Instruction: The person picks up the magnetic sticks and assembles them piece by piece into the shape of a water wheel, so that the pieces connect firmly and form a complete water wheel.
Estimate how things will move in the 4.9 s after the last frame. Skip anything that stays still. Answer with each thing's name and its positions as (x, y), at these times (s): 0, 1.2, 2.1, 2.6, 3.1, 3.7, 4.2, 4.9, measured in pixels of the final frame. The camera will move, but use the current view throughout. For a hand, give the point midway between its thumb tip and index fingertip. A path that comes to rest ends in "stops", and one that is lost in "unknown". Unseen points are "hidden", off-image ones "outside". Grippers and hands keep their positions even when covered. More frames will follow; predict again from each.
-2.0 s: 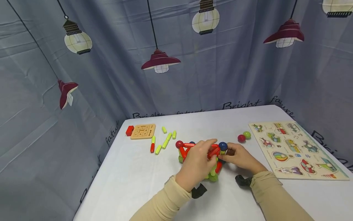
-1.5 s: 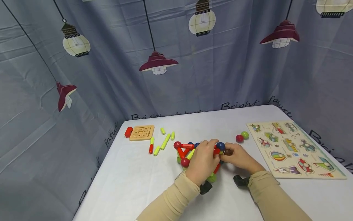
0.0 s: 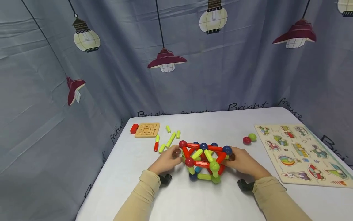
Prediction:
left hand: (184, 151) (192, 158) (193, 158) (194, 158) (194, 157) (193, 161) (193, 162) (192, 155)

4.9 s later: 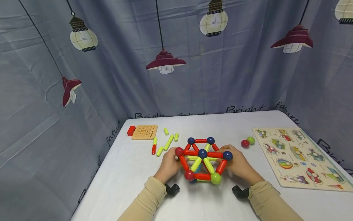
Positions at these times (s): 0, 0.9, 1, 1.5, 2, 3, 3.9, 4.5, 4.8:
red magnetic stick: (222, 167) (218, 176) stops
red magnetic stick: (154, 150) (154, 150) (154, 150) (154, 150) (154, 150) (154, 150) (155, 152) (156, 153) (167, 154)
lime green magnetic stick: (160, 152) (160, 152) (160, 152) (160, 149) (160, 141) (182, 159) stops
left hand: (190, 158) (176, 149) (166, 146) (163, 151) (166, 142) (186, 162) (162, 140) (162, 150) (163, 148)
right hand: (220, 158) (234, 149) (233, 145) (225, 144) stops

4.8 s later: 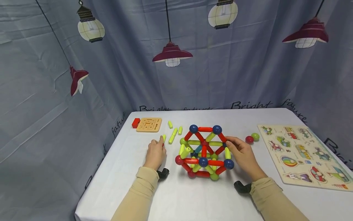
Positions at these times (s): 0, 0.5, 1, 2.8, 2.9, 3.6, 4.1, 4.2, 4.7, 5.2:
red magnetic stick: (171, 147) (196, 151) (197, 155) stops
lime green magnetic stick: (164, 138) (164, 138) (164, 138) (164, 138) (164, 138) (164, 138) (164, 138) (161, 141) (164, 143) (184, 130)
red magnetic ball: (249, 140) (249, 140) (249, 140) hidden (226, 132) (194, 145) (191, 145) stops
left hand: (167, 141) (201, 151) (194, 141) (188, 139) stops

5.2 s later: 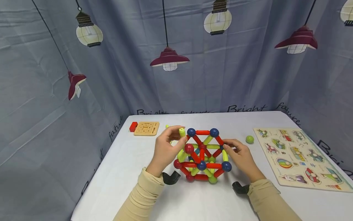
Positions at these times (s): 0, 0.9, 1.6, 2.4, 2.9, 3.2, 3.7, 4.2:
lime green magnetic stick: (183, 133) (207, 158) stops
lime green magnetic stick: (169, 142) (169, 142) (170, 143) (207, 140) (223, 156) (222, 159) stops
green magnetic ball: (250, 139) (250, 139) (250, 139) (250, 139) (250, 139) (250, 139) (245, 136) (240, 132)
left hand: (189, 135) (174, 130) (173, 145) (210, 139) (228, 157) (201, 133) (185, 141) (184, 141)
right hand: (227, 143) (227, 144) (227, 144) (227, 143) (227, 143) (227, 143) (250, 133) (240, 132)

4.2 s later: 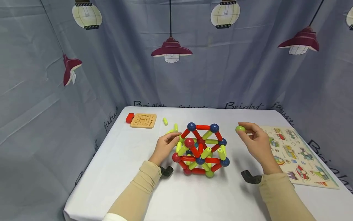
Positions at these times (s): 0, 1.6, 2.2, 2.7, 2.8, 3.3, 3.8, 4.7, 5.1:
lime green magnetic stick: (170, 131) (170, 131) (171, 133) (172, 130) (179, 131) (188, 134) stops
green magnetic ball: (240, 130) (216, 147) stops
left hand: (184, 135) (182, 135) (176, 135) (178, 131) (183, 131) (192, 130) (178, 120) (183, 133) (181, 136)
right hand: (240, 130) (237, 130) (226, 139) stops

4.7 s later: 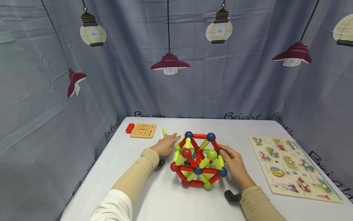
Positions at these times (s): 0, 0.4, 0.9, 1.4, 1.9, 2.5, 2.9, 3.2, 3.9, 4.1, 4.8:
lime green magnetic stick: hidden hidden (171, 141) (171, 138) (206, 144) (208, 148) (212, 146) stops
lime green magnetic stick: (164, 131) (164, 131) (164, 131) (164, 131) (164, 131) (164, 131) (164, 131) (164, 131) (164, 131) (167, 135) (173, 128)
left hand: (181, 142) (179, 145) (174, 144) (178, 137) (211, 146) (214, 149) (211, 144) (169, 119) (168, 134) (168, 135) (178, 131)

